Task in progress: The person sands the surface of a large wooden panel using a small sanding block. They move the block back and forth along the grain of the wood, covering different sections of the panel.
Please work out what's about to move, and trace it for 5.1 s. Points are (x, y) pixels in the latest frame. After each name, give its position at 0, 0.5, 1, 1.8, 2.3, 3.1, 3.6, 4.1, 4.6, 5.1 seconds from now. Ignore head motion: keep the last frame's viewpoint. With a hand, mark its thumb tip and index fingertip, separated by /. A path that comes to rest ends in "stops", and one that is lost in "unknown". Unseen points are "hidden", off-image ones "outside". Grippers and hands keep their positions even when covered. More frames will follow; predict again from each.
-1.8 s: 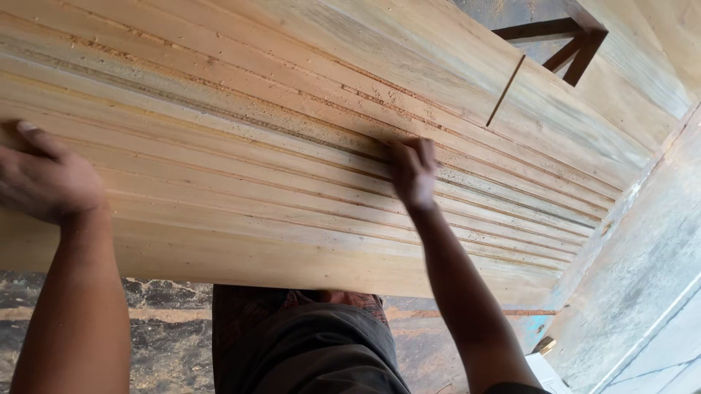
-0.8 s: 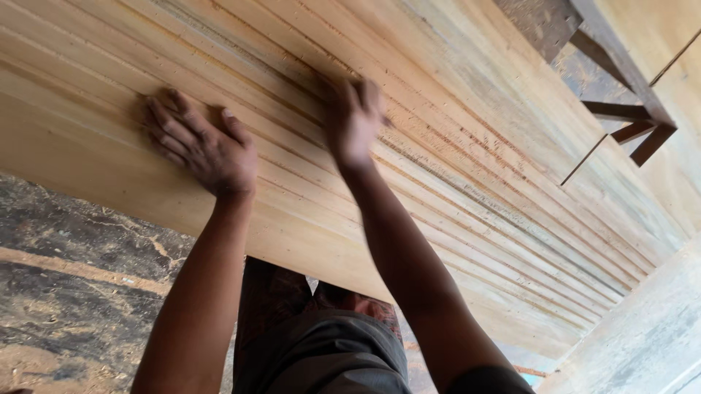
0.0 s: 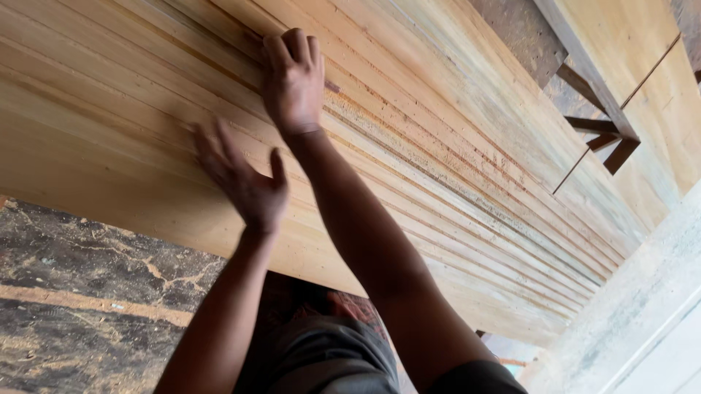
thin reddish-brown sanding block: (296, 63) (352, 105) (408, 148) (280, 76) (345, 102) (361, 100) (324, 75) (305, 77) (337, 99) (300, 94)
left hand: (268, 144)/(207, 119) (80, 22)/outside (80, 29)/outside (77, 30)/outside (84, 33)/(1, 15) (88, 24)/(14, 17) (80, 38)/(56, 42) (78, 33)/(61, 43) (67, 33)/outside (24, 32)/outside
right hand: (293, 66)/(282, 51) (334, 97)/(331, 93) (385, 132)/(384, 128) (272, 83)/(261, 64) (334, 104)/(326, 92) (345, 96)/(343, 86) (318, 85)/(309, 66) (283, 80)/(276, 60) (315, 96)/(313, 90) (273, 84)/(268, 74)

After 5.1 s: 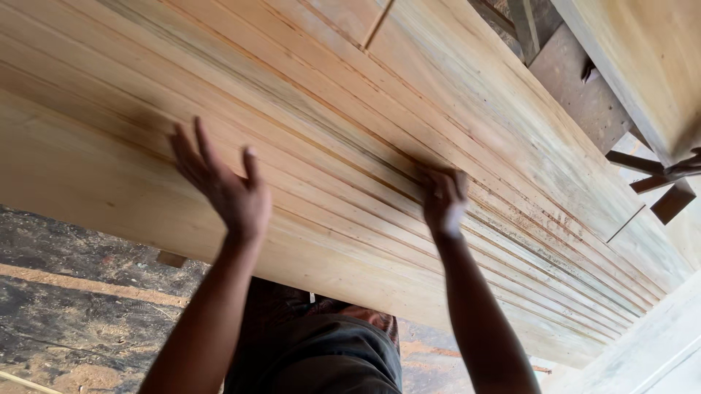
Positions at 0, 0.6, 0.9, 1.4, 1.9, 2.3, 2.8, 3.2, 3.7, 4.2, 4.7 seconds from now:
thin reddish-brown sanding block: (442, 183) (390, 149) (300, 86) (392, 144) (397, 156) (269, 79) (177, 29) (400, 145) (410, 145) (397, 139) (287, 80)
left hand: (243, 145)/(187, 117) (45, 37)/outside (34, 38)/outside (34, 41)/(56, 30) (43, 44)/(5, 27) (68, 47)/outside (53, 42)/outside (63, 45)/outside (63, 56)/(68, 61) (70, 36)/(52, 31) (100, 54)/(34, 20)
right hand: (414, 169)/(415, 164) (373, 138)/(367, 134) (286, 89)/(278, 81) (378, 137)/(373, 129) (379, 139)/(375, 131) (254, 72)/(246, 64) (180, 41)/(164, 11) (382, 133)/(377, 130) (385, 134)/(385, 128) (387, 132)/(385, 125) (274, 74)/(269, 65)

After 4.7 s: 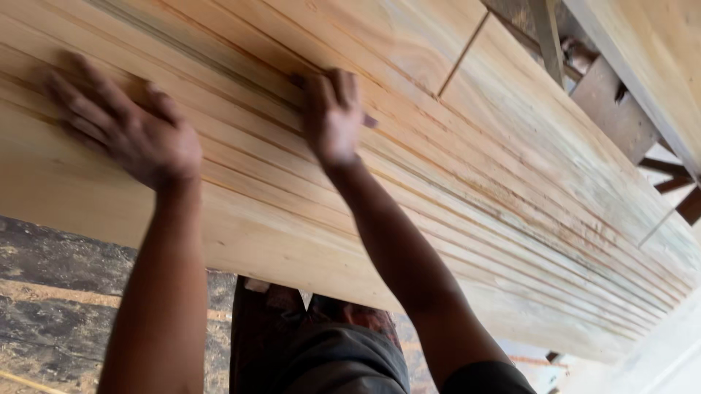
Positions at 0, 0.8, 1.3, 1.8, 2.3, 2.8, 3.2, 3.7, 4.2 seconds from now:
thin reddish-brown sanding block: (333, 101) outside outside outside outside outside outside outside outside
left hand: (148, 87)/(76, 53) (112, 60)/(8, 20) outside outside outside outside outside outside outside
right hand: (319, 95)/(315, 86) outside outside outside outside outside outside outside outside

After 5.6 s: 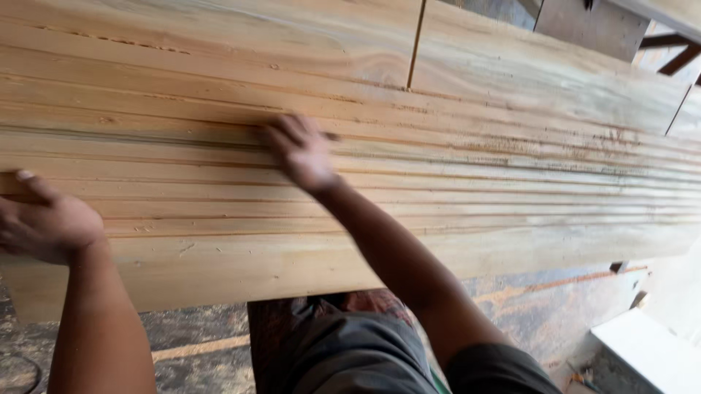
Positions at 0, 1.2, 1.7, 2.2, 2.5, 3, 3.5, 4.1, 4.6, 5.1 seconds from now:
thin reddish-brown sanding block: (298, 134) (407, 159) (434, 160) (502, 159) (454, 144) (262, 133) (322, 137) (235, 141) (86, 140) outside
right hand: (278, 149)/(270, 136) (391, 156)/(385, 153) (412, 169)/(411, 156) (486, 156)/(485, 153) (437, 149)/(432, 144) (253, 141)/(238, 123) (300, 134)/(294, 127) (222, 138)/(218, 138) (71, 133)/(58, 130) outside

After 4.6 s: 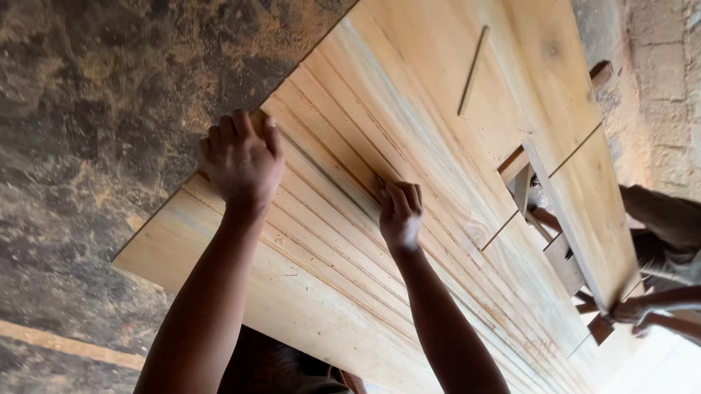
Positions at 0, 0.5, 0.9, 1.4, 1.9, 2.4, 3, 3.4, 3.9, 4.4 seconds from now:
thin reddish-brown sanding block: (395, 195) (363, 153) (327, 115) (345, 134) (350, 131) (432, 201) (449, 230) (303, 100) (336, 106) (339, 114)
left hand: (265, 116)/(245, 125) (271, 113)/(252, 121) (265, 111)/(247, 119) (266, 113)/(246, 116) (269, 111)/(249, 120) (280, 112)/(260, 117) (286, 116)/(265, 121) (287, 122)/(263, 127) (285, 121)/(265, 121) (284, 126)/(265, 127)
right hand: (384, 183)/(381, 177) (353, 142)/(349, 137) (314, 106)/(310, 98) (331, 111)/(325, 106) (337, 109)/(328, 101) (415, 185)/(413, 179) (433, 213)/(432, 207) (283, 109)/(280, 75) (319, 104)/(317, 78) (319, 114)/(321, 86)

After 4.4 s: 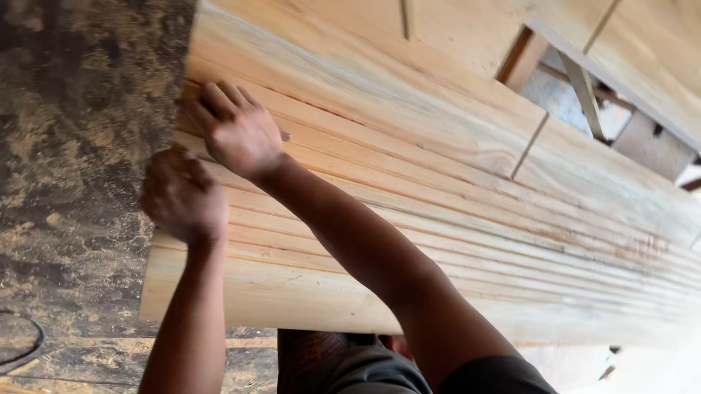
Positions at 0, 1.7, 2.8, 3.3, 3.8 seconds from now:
thin reddish-brown sanding block: (235, 120) (531, 242) (469, 237) (506, 254) (554, 270)
left hand: (186, 156)/(179, 160) (311, 190)/(274, 190) unknown
right hand: (216, 129)/(197, 102) (504, 240)/(511, 237) (448, 239)/(456, 227) (499, 260)/(498, 247) (545, 271)/(546, 264)

